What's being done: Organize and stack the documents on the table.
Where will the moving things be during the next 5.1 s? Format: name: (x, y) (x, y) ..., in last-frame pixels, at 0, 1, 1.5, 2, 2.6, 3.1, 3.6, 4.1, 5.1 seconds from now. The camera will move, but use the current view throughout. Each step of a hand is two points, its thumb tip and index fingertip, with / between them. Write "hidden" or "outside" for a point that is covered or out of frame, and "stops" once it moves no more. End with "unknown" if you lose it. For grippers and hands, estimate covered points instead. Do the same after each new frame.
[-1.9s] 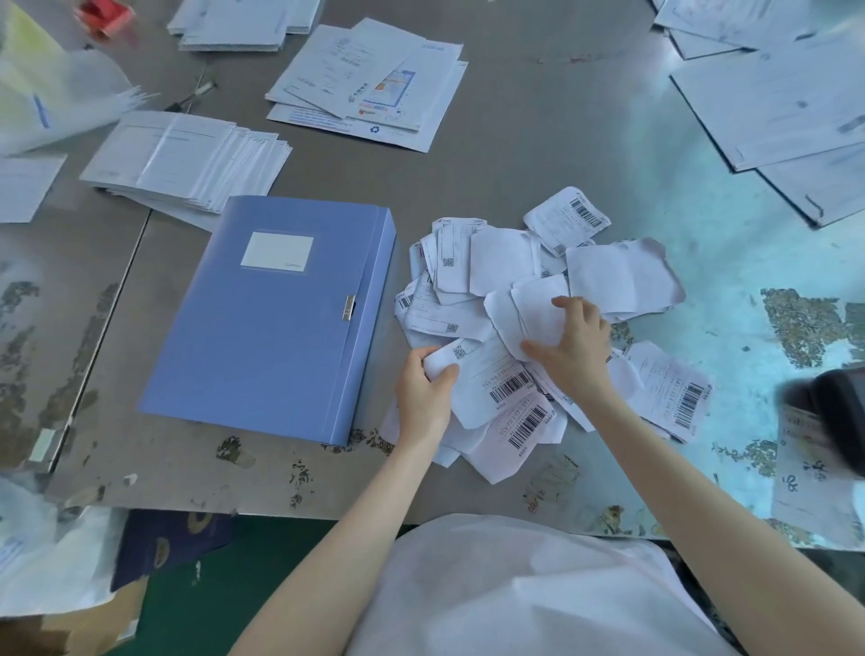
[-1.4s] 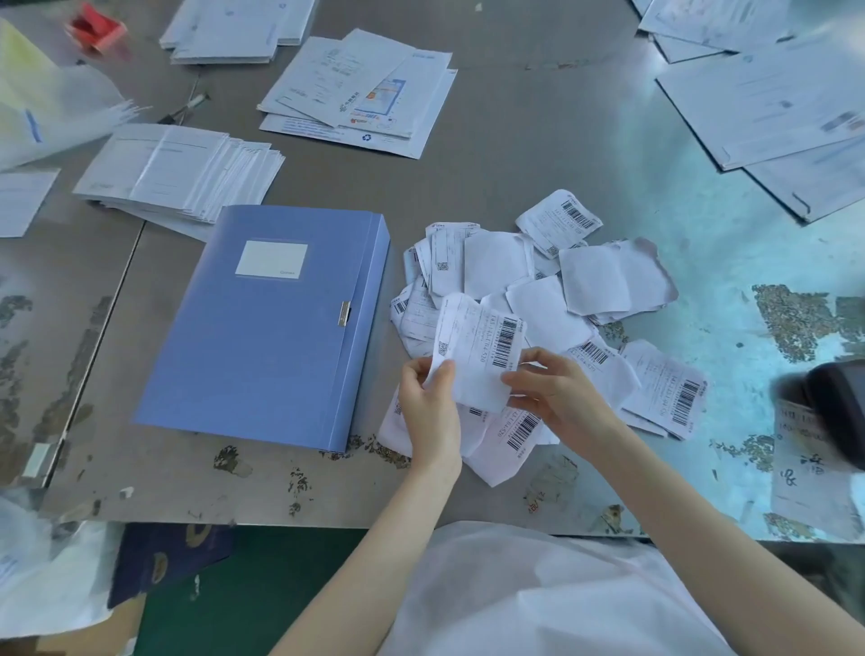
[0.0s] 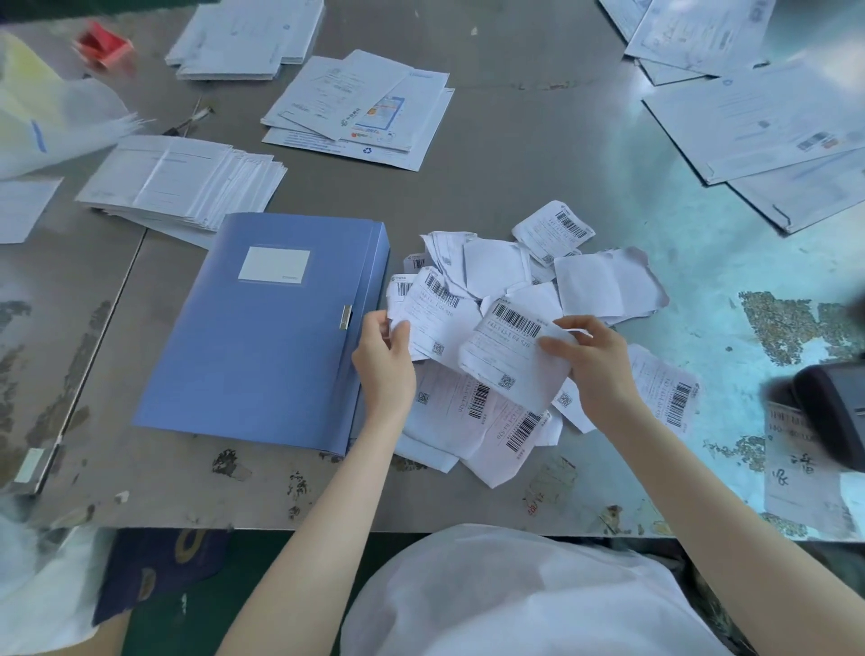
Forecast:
stack of white barcode labels: (516, 354) (532, 374) (528, 374) (520, 381) (518, 379) (509, 369) (530, 360) (551, 361) (533, 378)
left hand: (400, 323)/(399, 320) (462, 362)/(466, 365) (457, 371)/(458, 355) (455, 349)/(464, 350) (461, 338)/(481, 347) (494, 366)/(486, 344) (467, 377)/(450, 340) (442, 376)/(437, 348) (437, 343)/(434, 340)
right hand: (537, 344)/(551, 328) (555, 355)/(572, 347) (555, 363)/(564, 360) (551, 365)/(557, 364) (537, 356)/(548, 359) (533, 370)/(544, 329) (551, 361)/(551, 348) (574, 363)/(577, 349) (553, 341)/(532, 347)

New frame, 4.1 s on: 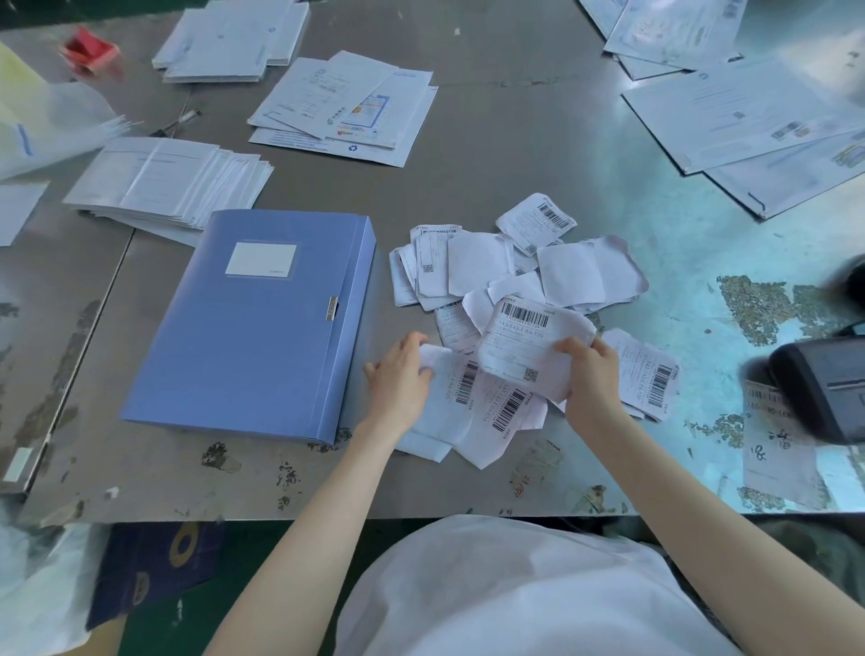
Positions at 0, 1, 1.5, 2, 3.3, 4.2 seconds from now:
stack of white barcode labels: (532, 346) (515, 362) (511, 354) (497, 362) (483, 355) (502, 358)
left hand: (427, 366)/(422, 338) (420, 331)/(417, 329) (448, 356)/(446, 348) (480, 372)/(478, 360) (461, 364)/(440, 324) (465, 358)/(454, 360)
right hand: (554, 347)/(557, 332) (532, 324)/(513, 333) (519, 348)/(523, 333) (520, 372)/(512, 353) (514, 369)/(520, 313) (522, 359)/(518, 344)

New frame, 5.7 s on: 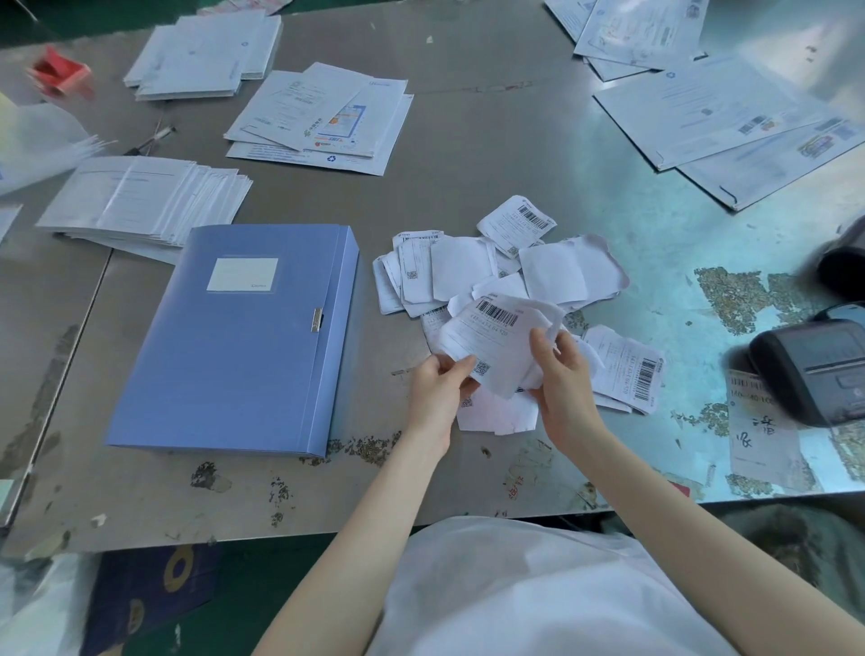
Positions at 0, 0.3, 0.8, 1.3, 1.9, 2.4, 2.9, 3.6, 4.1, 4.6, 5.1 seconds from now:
stack of white barcode labels: (507, 342) (495, 338) (489, 364) (410, 385) (409, 397) (395, 397) stops
white barcode label: hidden hidden hidden (570, 360) (551, 362) (536, 363) (527, 389) (513, 409) (509, 420) (509, 420) (508, 412)
small bunch of barcode labels: (624, 369) (624, 369) (624, 369) (624, 369) (624, 369) (624, 369) (624, 369) (589, 369) (603, 368) (583, 376) (609, 357)
left hand: (473, 359)/(468, 363) (465, 356)/(439, 329) (457, 367)/(457, 350) (386, 387)/(389, 379) (396, 398)/(388, 360) (516, 355)/(516, 363) (485, 387)/(502, 375) (472, 388)/(478, 390) (476, 388)/(483, 394) (472, 392)/(472, 399) (468, 388)/(474, 394)
right hand: (522, 327)/(517, 338) (516, 348)/(513, 328) (517, 362)/(511, 353) (494, 361)/(501, 337) (531, 385)/(531, 352) (530, 384)/(518, 377) (605, 379)/(633, 342) (621, 367)/(609, 340) (642, 357)/(627, 342) (590, 384)/(597, 338) (634, 342)/(649, 312)

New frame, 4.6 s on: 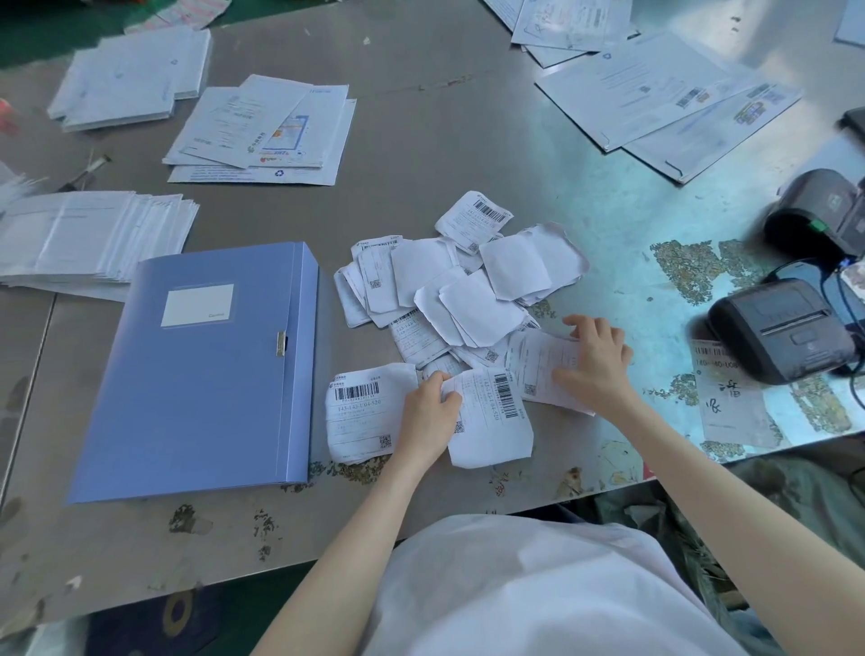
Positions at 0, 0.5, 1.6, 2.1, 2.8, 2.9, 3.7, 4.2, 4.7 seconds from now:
small bunch of barcode labels: (549, 369) (569, 349) (469, 358) (453, 374) (357, 422) hidden hidden hidden hidden
bunch of white paper labels: (470, 308) (470, 308) (470, 308) (470, 308) (470, 308) (470, 308) (470, 308) (472, 307) (480, 293)
left hand: (448, 395)/(450, 401) (443, 391)/(450, 397) (457, 375)/(454, 358) (442, 380)/(432, 359) (338, 408)/(321, 377) (347, 413)/(319, 375) (450, 355)/(434, 334) (451, 326)/(443, 311) (476, 318)/(464, 300)
right hand: (563, 371)/(565, 325) (598, 326)/(609, 294) (507, 363)/(513, 365) (490, 370)/(506, 370) (458, 374)/(451, 363) (464, 373)/(458, 364) (537, 354)/(535, 334) (492, 349)/(497, 310) (489, 325)/(499, 320)

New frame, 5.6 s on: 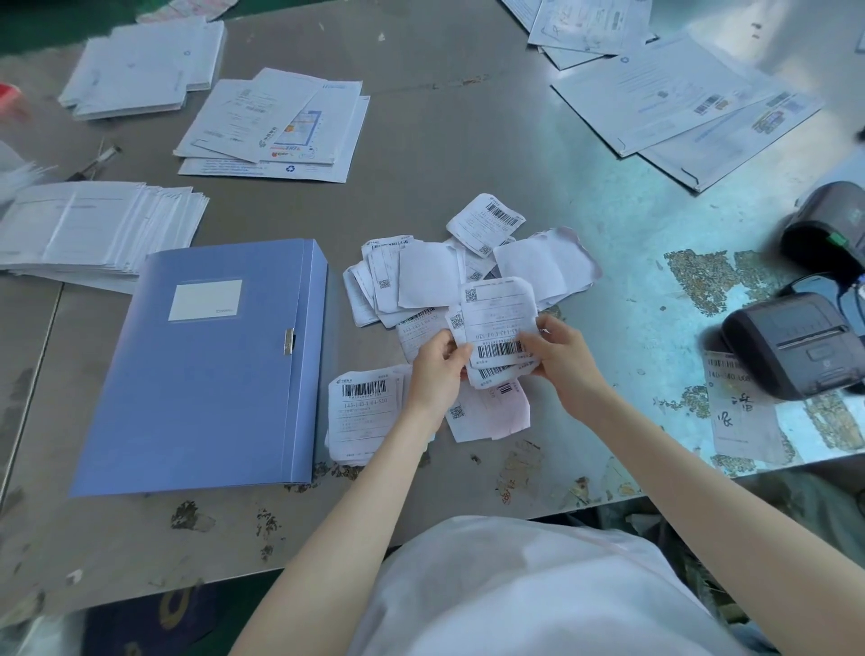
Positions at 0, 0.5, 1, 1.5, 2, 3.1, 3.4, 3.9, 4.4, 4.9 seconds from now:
bunch of white paper labels: (496, 325) (478, 329) (495, 362) (492, 359) (558, 351) (520, 358) (521, 364) (499, 362) (492, 359) (409, 383)
pinkish paper labels: (489, 411) (489, 411) (489, 411) (489, 411) (502, 408) (495, 351) hidden hidden hidden hidden
left hand: (468, 345)/(477, 333) (458, 345)/(462, 327) (451, 342)/(436, 323) (465, 357)/(467, 355) (519, 446)/(505, 378) (486, 331)/(507, 328) (483, 344)/(471, 323) (477, 338)/(471, 356) (460, 342)/(464, 361) (373, 388)/(371, 379)
right hand: (521, 337)/(516, 336) (503, 350)/(506, 348) (524, 335)/(523, 336) (514, 350)/(527, 348) (575, 359)/(581, 352) (522, 359)/(521, 349) (536, 366)/(520, 345) (521, 377)/(502, 349) (516, 358)/(507, 351) (462, 379)/(460, 362)

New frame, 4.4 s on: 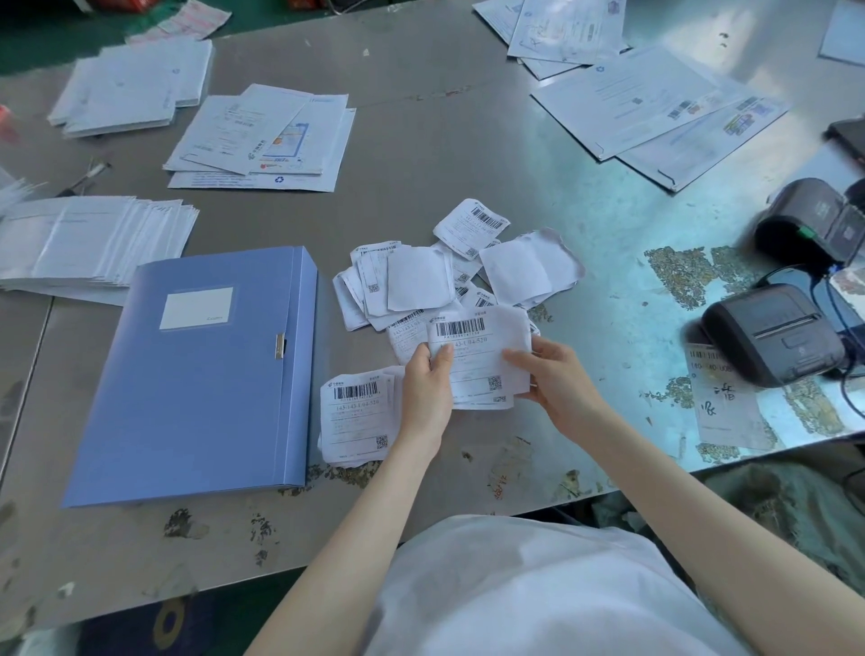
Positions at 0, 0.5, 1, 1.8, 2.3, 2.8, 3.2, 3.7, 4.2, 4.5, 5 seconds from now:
bunch of white paper labels: (480, 356) (401, 382) (378, 406) hidden hidden hidden hidden hidden hidden hidden hidden
white barcode label: (470, 227) (470, 227) (470, 227) (470, 227) (470, 227) (475, 223) (469, 230) (457, 283) (444, 325) (447, 339) hidden
white label with blank back: (515, 271) (515, 271) (515, 271) (515, 271) (491, 196) (494, 195) (499, 190) (497, 247) (474, 326) (475, 336) (466, 355)
left hand: (449, 341)/(453, 359) (364, 389)/(362, 380) (352, 422)/(336, 380) (432, 312)/(430, 295) (452, 238)/(441, 224) (454, 231)/(448, 221) (460, 255)/(466, 247) (444, 301)/(460, 297) (436, 338)/(446, 359) (434, 353)/(436, 377) (448, 340)/(446, 363)
right hand: (504, 354)/(494, 348) (451, 377)/(450, 361) (468, 349)/(460, 335) (519, 256)/(516, 245) (502, 231)/(503, 209) (530, 215)/(516, 198) (518, 223)/(524, 198) (518, 284)/(510, 268) (503, 308)/(490, 287) (500, 316)/(490, 300) (490, 330)/(472, 317)

